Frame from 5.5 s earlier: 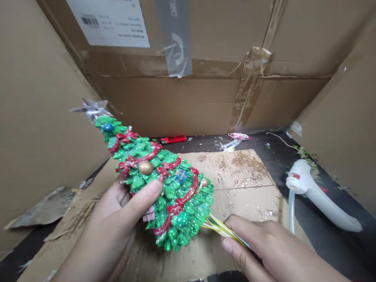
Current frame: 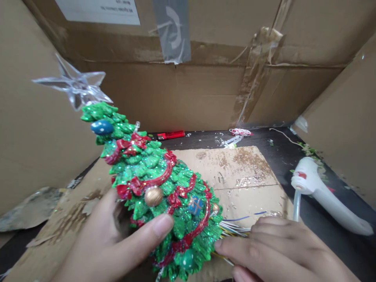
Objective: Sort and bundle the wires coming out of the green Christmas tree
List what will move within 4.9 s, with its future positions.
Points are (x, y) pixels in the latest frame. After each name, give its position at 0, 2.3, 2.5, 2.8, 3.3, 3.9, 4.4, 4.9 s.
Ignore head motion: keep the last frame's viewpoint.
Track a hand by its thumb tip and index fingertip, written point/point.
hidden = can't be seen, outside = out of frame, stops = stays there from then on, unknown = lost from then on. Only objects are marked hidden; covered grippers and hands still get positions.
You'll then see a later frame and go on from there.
green Christmas tree figurine with clear star: (154, 188) (166, 199) (173, 207) (180, 214) (164, 193) (175, 194) (179, 196) (178, 196)
bundle of white, yellow and green wires: hidden hidden hidden hidden (221, 232) (241, 248) stops
left hand: (176, 208)/(158, 178) (181, 267)/(177, 182) (188, 261)/(182, 182) (200, 230)/(181, 169) (191, 218)/(165, 185) (190, 215)/(167, 176) (192, 218)/(170, 168) (190, 217)/(171, 173)

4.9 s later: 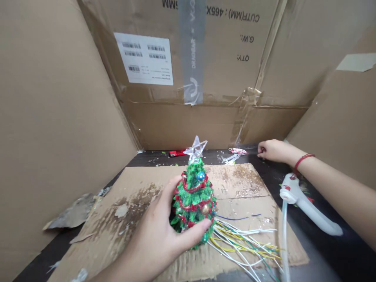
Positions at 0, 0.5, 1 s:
small bunch of red and white ties: (237, 150) (238, 151) (251, 137)
right hand: (257, 155)/(261, 154) (239, 153)/(243, 153) (249, 138)/(254, 141)

